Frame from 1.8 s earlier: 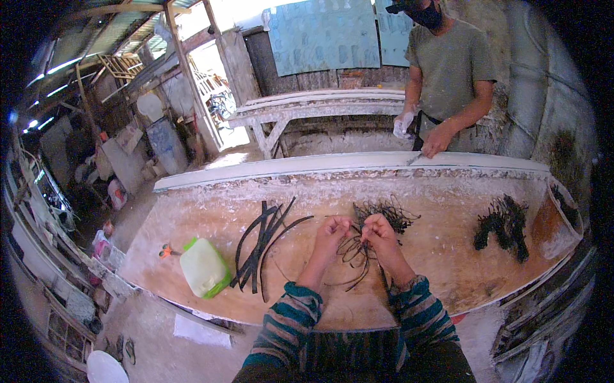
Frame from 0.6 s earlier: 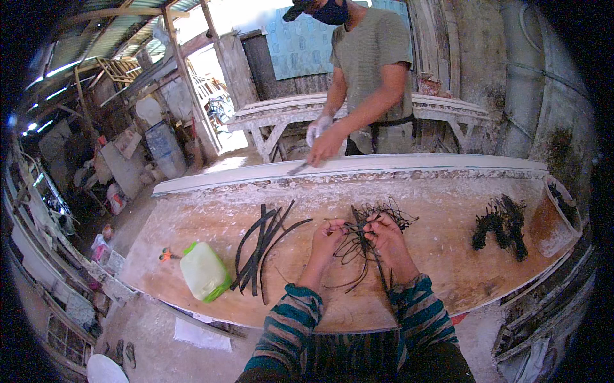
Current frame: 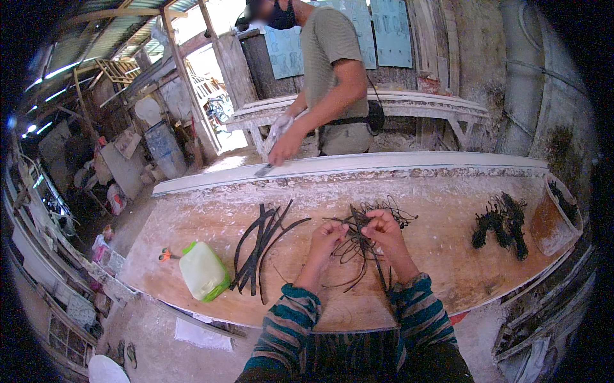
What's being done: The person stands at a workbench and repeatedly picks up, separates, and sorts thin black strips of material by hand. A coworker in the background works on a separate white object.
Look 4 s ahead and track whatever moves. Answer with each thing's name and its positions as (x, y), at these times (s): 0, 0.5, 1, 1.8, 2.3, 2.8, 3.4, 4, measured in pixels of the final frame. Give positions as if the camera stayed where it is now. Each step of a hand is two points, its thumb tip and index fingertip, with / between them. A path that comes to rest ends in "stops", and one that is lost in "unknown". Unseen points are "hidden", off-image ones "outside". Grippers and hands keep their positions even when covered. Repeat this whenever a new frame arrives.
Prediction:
black rubber strip with fraying strands: (361, 231) (371, 241) (339, 234) (337, 224) (342, 225) (373, 237) (341, 223) (348, 225)
left hand: (347, 228)/(346, 231) (365, 242)/(361, 243) (313, 213)/(315, 214) (320, 216)/(318, 212) (330, 220)/(329, 217) (367, 253)/(365, 250) (325, 218)/(325, 213) (340, 224)/(340, 220)
right hand: (365, 227)/(368, 218) (380, 217)/(376, 211) (353, 241)/(353, 238) (355, 237)/(351, 238) (354, 245)/(355, 243) (384, 215)/(387, 214) (350, 245)/(349, 241) (354, 243)/(359, 240)

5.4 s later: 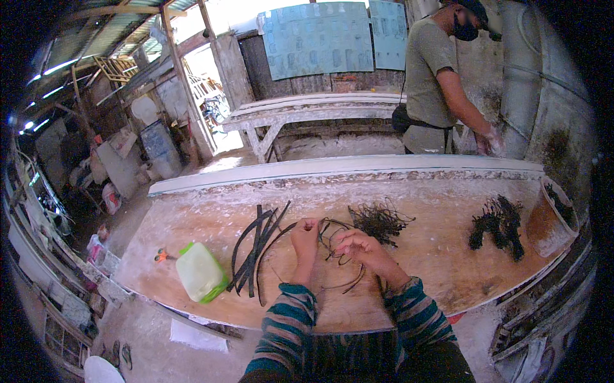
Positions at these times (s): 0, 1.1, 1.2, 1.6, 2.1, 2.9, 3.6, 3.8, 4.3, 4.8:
black rubber strip with fraying strands: (332, 225) (340, 238) (340, 239) (344, 234) (332, 231) (359, 235) (363, 231) (346, 228) (352, 233) (377, 242)
left hand: (322, 220)/(318, 222) (325, 244)/(322, 240) (328, 242)/(325, 240) (335, 233)/(335, 228) (323, 222)/(320, 222) (351, 241)/(352, 237) (344, 229)/(340, 234) (331, 222)/(329, 224) (343, 229)/(344, 228) (374, 262)/(371, 262)
right hand: (346, 251)/(342, 250) (351, 242)/(351, 238) (350, 242)/(349, 237) (348, 246)/(350, 247) (348, 248)/(342, 249) (363, 233)/(368, 231) (373, 226)/(374, 221) (356, 243)/(356, 239) (357, 250)/(359, 247) (381, 220)/(381, 215)

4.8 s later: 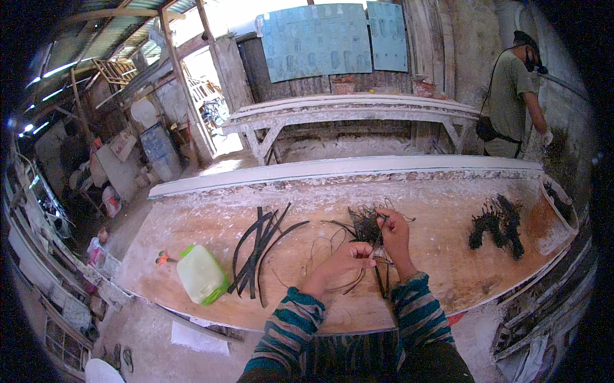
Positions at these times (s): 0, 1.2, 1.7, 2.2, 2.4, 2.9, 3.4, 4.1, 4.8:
black rubber strip with fraying strands: (376, 242) (349, 232) (376, 243) (364, 231) (337, 228) (343, 234) (367, 238) (370, 241) (340, 233)
left hand: (374, 262)/(371, 263) (340, 230)/(340, 229) (377, 260)/(375, 262) (345, 231)/(344, 233) (326, 224)/(325, 225) (337, 230)/(336, 229) (360, 242)/(360, 244) (362, 241)/(356, 242) (332, 228)/(332, 228)
right hand: (380, 220)/(380, 216) (354, 246)/(359, 245) (377, 223)/(378, 219) (373, 229)/(372, 227) (347, 256)/(343, 253) (342, 268)/(341, 261) (371, 229)/(376, 229) (380, 222)/(380, 219) (344, 261)/(343, 255)

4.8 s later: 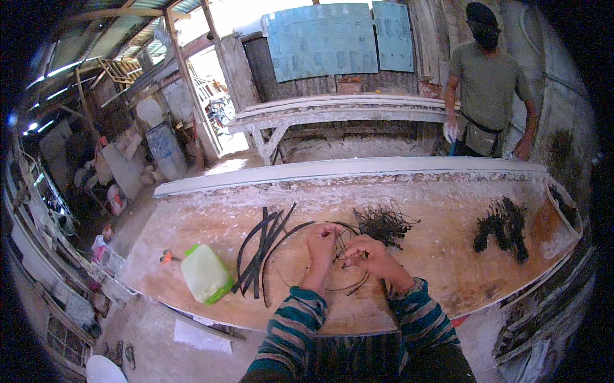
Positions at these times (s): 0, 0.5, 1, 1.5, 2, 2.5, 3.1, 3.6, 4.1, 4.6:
black rubber strip with fraying strands: (345, 234) (377, 242) (386, 246) (365, 232) (352, 230) (374, 249) (372, 247) (364, 238) (356, 231) (345, 227)
left hand: (337, 229)/(337, 228) (375, 253)/(375, 251) (388, 259)/(386, 262) (343, 226)/(344, 227) (325, 220)/(329, 223) (364, 244)/(359, 247) (366, 250)/(362, 239) (358, 237)/(360, 228) (335, 219)/(337, 220) (326, 218)/(330, 216)
right hand: (349, 262)/(348, 256) (380, 229)/(385, 229) (387, 223)/(387, 219) (377, 230)/(377, 231) (368, 235)/(371, 240) (400, 221)/(406, 224) (383, 240)/(386, 236) (368, 236)/(367, 230) (374, 236)/(368, 235) (402, 218)/(396, 218)

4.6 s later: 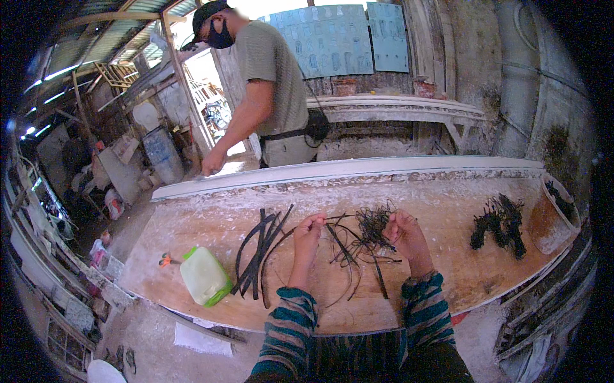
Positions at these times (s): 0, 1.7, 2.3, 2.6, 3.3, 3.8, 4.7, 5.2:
black rubber strip with fraying strands: (341, 227) (362, 236) (361, 234) (361, 234) (348, 237) (349, 236) (357, 237) (358, 236)
left hand: (322, 218)/(325, 217) (357, 239)/(357, 236) (357, 236)/(358, 234) (357, 235)/(359, 237) (345, 231)/(347, 230) (344, 231)/(344, 231) (353, 237)/(356, 233) (356, 238)/(351, 223)
right hand: (397, 217)/(391, 217) (363, 240)/(365, 238) (361, 237)/(365, 237) (361, 239)/(364, 238) (354, 246)/(351, 241) (357, 236)/(356, 239) (362, 238)/(361, 233) (363, 235)/(363, 234)

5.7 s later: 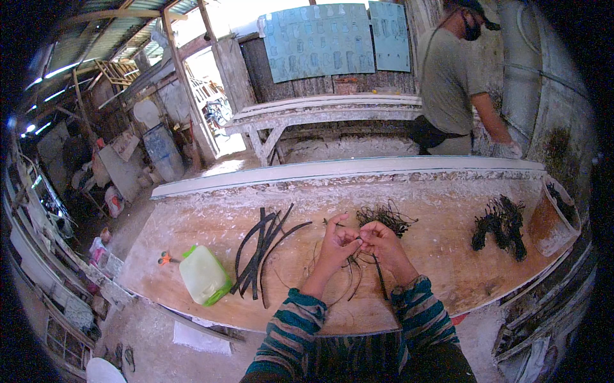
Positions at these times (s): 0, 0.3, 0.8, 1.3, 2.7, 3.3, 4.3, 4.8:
left hand: (361, 241)/(347, 216) (361, 243)/(347, 219) (354, 237)/(343, 219) (357, 237)/(351, 226) (355, 233)/(356, 229) (356, 237)/(357, 233) (362, 242)/(362, 236) (350, 240)/(354, 237)

